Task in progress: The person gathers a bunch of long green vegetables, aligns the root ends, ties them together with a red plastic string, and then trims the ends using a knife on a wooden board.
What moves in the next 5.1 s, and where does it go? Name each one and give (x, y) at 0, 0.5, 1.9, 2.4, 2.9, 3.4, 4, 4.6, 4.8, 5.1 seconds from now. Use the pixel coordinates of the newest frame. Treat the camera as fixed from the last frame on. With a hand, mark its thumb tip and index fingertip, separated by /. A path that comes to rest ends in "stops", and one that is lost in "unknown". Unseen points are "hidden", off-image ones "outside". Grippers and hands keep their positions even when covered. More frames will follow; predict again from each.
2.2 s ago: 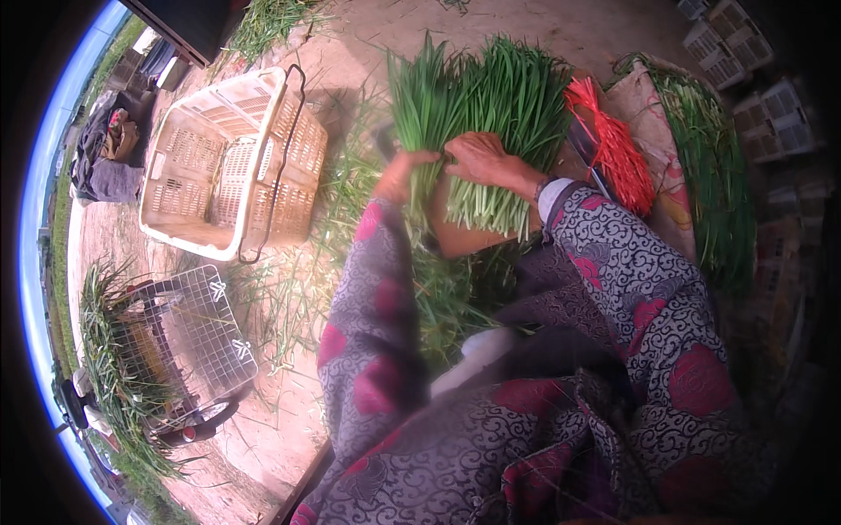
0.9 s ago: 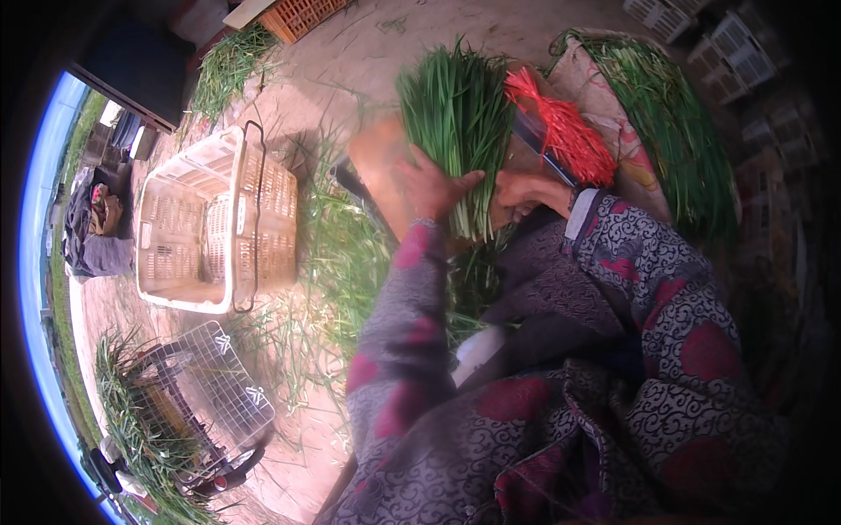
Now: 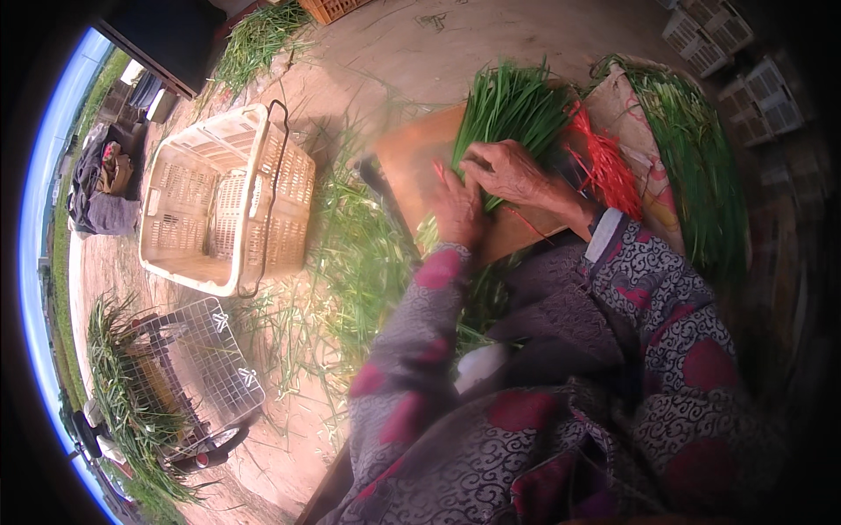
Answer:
single red plastic string: (442, 172) (447, 168) hidden hidden (444, 172) (445, 171) (464, 165) (472, 185) (506, 199) (502, 207)
left hand: (481, 208)/(464, 161) (488, 201)/(464, 163) (492, 184)/(473, 167) (496, 199)/(480, 174) (496, 202)/(470, 162) (496, 209)/(459, 168) (484, 199)/(463, 177) (490, 202)/(457, 185) (496, 197)/(467, 183) (490, 201)/(459, 184)
right hand: (468, 164)/(473, 160) (459, 160)/(463, 151) (377, 206)/(369, 195) (449, 175)/(447, 170) (451, 161)/(453, 153) (442, 163)/(443, 155) (462, 161)/(467, 159) (503, 197)/(507, 187) (534, 220)/(544, 212) (521, 232)/(521, 235)

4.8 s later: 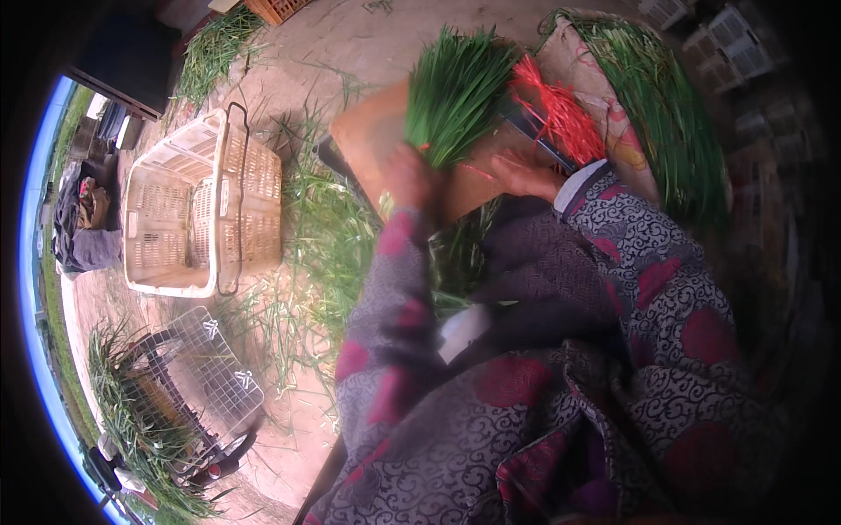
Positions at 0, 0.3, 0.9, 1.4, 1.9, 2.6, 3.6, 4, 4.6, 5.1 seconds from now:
single red plastic string: (453, 161) (451, 170) (417, 153) (419, 164) (427, 169) (414, 153) (413, 156) (413, 154) (423, 154) (416, 154)
left hand: (443, 162)/(411, 153) (438, 167)/(404, 155) (426, 169)/(399, 156) (440, 168)/(403, 157) (440, 170)/(406, 154) (444, 168)/(405, 156) (433, 162)/(409, 156) (434, 163)/(411, 155) (443, 166)/(412, 160) (441, 166)/(411, 155)
right hand: (488, 179)/(498, 170) (475, 192)/(476, 195) (423, 174)/(428, 180) (449, 211)/(450, 208) (453, 174)/(457, 176) (423, 206)/(431, 198) (425, 170)/(422, 163) (421, 163)/(427, 162) (440, 159)/(450, 160) (427, 155)/(435, 153)

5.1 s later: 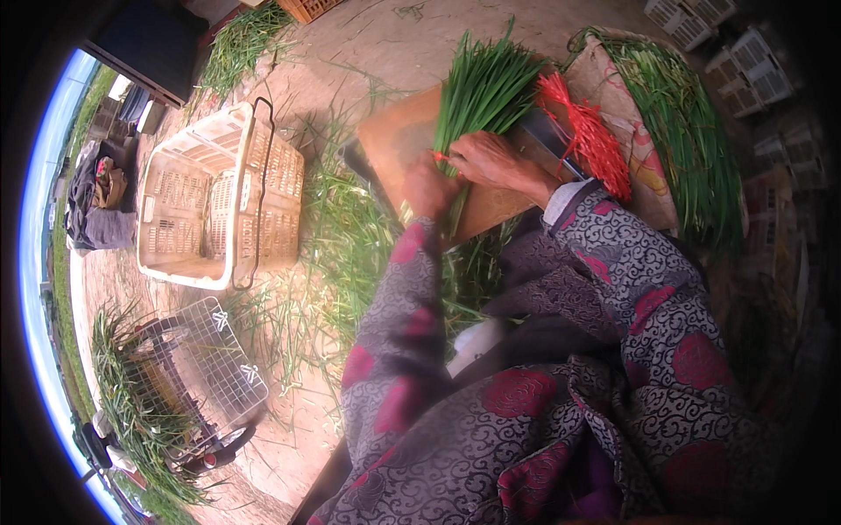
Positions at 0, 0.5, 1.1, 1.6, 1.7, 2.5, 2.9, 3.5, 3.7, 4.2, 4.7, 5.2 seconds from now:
bunch of long green chives: (473, 115) (477, 118) (470, 134) (475, 132) (471, 133) (473, 139) (474, 137) (471, 138) (471, 138) (471, 139) (471, 135) (477, 127)
single red plastic string: (442, 157) (441, 150) (462, 175) (470, 179) (472, 184) (463, 170) (463, 170) (459, 170) (461, 168) (459, 169) (460, 172) (465, 177)
left hand: (466, 173)/(437, 159) (468, 173)/(438, 149) (474, 183)/(425, 165) (479, 186)/(434, 168) (477, 187)/(430, 161) (427, 191)/(427, 188) (428, 198)/(427, 194) (335, 290)/(332, 282) (384, 233)/(384, 224) (413, 230)/(413, 226) (412, 197)/(406, 184) (472, 143)/(458, 138)
right hand: (453, 160)/(461, 159) (439, 150)/(445, 145) (474, 173)/(477, 183) (478, 193)/(503, 201) (484, 194)/(500, 203) (497, 183)/(499, 189) (493, 184)/(498, 189) (490, 184)/(495, 187) (497, 185)/(500, 187) (498, 187)/(500, 189) (493, 189)/(493, 189) (484, 180)/(486, 182)

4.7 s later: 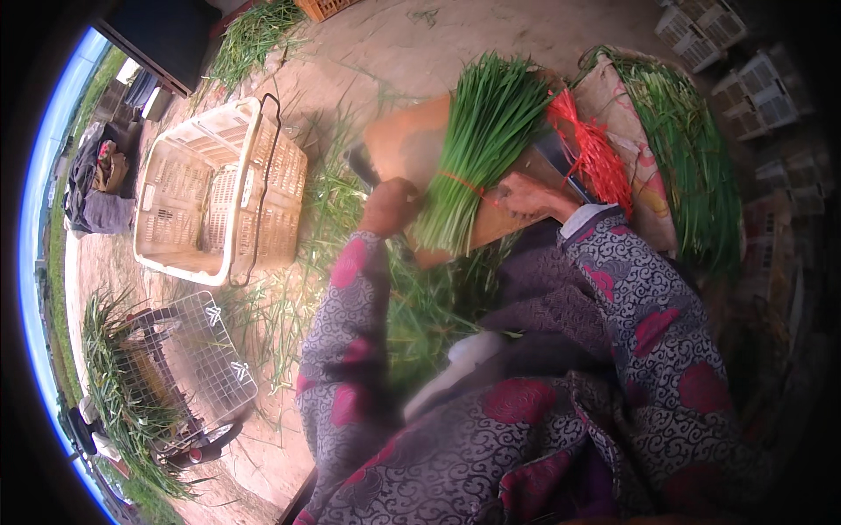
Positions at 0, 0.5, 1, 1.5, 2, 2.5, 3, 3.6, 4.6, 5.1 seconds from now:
bunch of long green chives: (478, 147) (485, 139) (488, 117) (500, 88) (479, 85) (512, 150) (494, 137) (480, 156) (511, 175) (510, 179)
single red plastic string: (465, 182) (470, 188) (477, 184) (471, 185) (465, 185) (458, 186) (441, 168) hidden hidden hidden
left hand: (416, 204)/(411, 191) (480, 155)/(465, 149) (479, 176)/(454, 133) (493, 173)/(453, 106) (480, 180)/(450, 144) (478, 198)/(451, 145) (446, 189)/(431, 160) (466, 207)/(430, 161) (500, 226)/(499, 188) (501, 225)/(501, 193)
right hand: (497, 201)/(496, 201) (489, 192)/(490, 194) (479, 192)/(478, 192) (489, 166)/(488, 147) (496, 176)/(495, 174) (470, 203)/(473, 200) (447, 184)/(448, 188) (465, 251)/(466, 248) (549, 144)/(551, 145) (539, 151)/(540, 150)

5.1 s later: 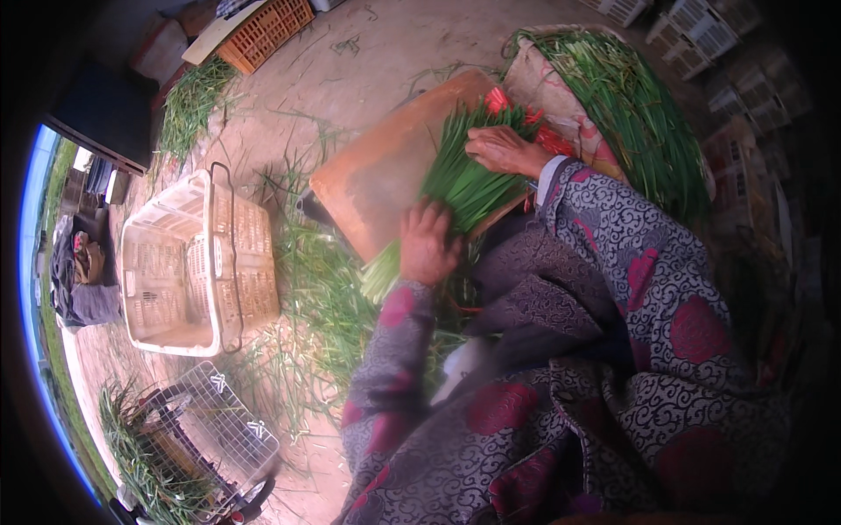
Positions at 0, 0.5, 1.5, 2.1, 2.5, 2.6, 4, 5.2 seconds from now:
bunch of long green chives: (457, 190) (456, 195) (454, 183) (460, 189) (459, 187) (451, 190) (444, 174) (363, 260)
steel cleaver knife: (530, 184) (530, 184) (530, 184) (530, 184) (530, 184) (530, 184) (530, 184) (505, 111)
left hand: (457, 239)/(449, 208) (459, 239)/(450, 208) (452, 233)/(440, 203) (454, 234)/(443, 203) (449, 235)/(438, 205) (447, 236)/(436, 206) (434, 226)/(398, 177) (452, 250)/(437, 223)
right hand: (478, 156)/(479, 155) (470, 149)/(470, 147) (478, 206)/(475, 201) (530, 152)/(529, 153) (517, 158)/(516, 151) (514, 155)/(514, 152) (538, 171)/(535, 168) (520, 130)/(525, 132)

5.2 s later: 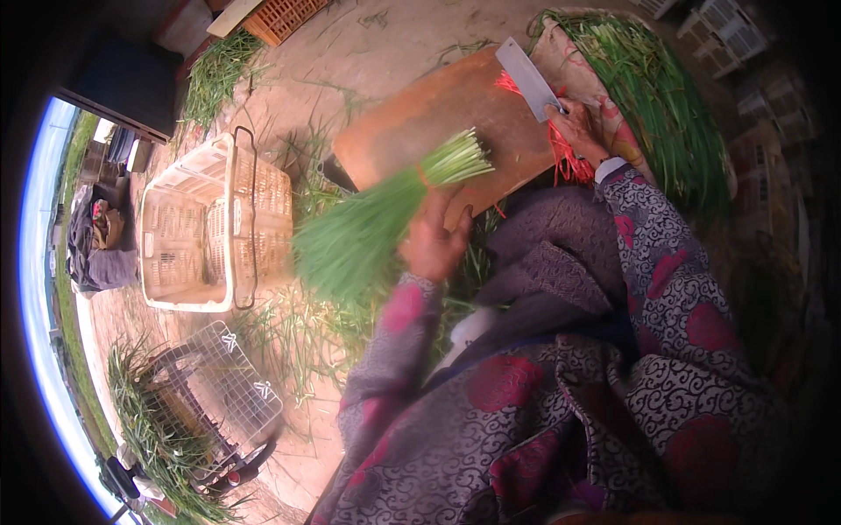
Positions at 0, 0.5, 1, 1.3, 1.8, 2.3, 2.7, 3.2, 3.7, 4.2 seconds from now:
bunch of long green chives: (381, 217) (381, 214) (366, 232) (371, 231) (368, 232) (371, 232) (378, 231) stops
single red plastic string: (423, 177) hidden hidden hidden hidden hidden hidden (415, 193) hidden hidden
steel cleaver knife: (530, 81) (533, 58) (447, 146) (452, 147) (437, 141) (442, 140) stops
left hand: (471, 213)/(457, 185) (456, 177)/(438, 141) (457, 194)/(421, 152) (454, 186)/(433, 158) (454, 184)/(431, 158) (440, 194)/(442, 175) (455, 181)/(456, 171) (461, 241)/(462, 224) (443, 207)/(443, 196) (452, 192)/(444, 169)
right hand: (546, 105)/(552, 108) (538, 87)/(535, 87) (488, 178)/(490, 170) (494, 185)/(494, 179) (467, 161)/(467, 153) (471, 162)/(469, 161) stops

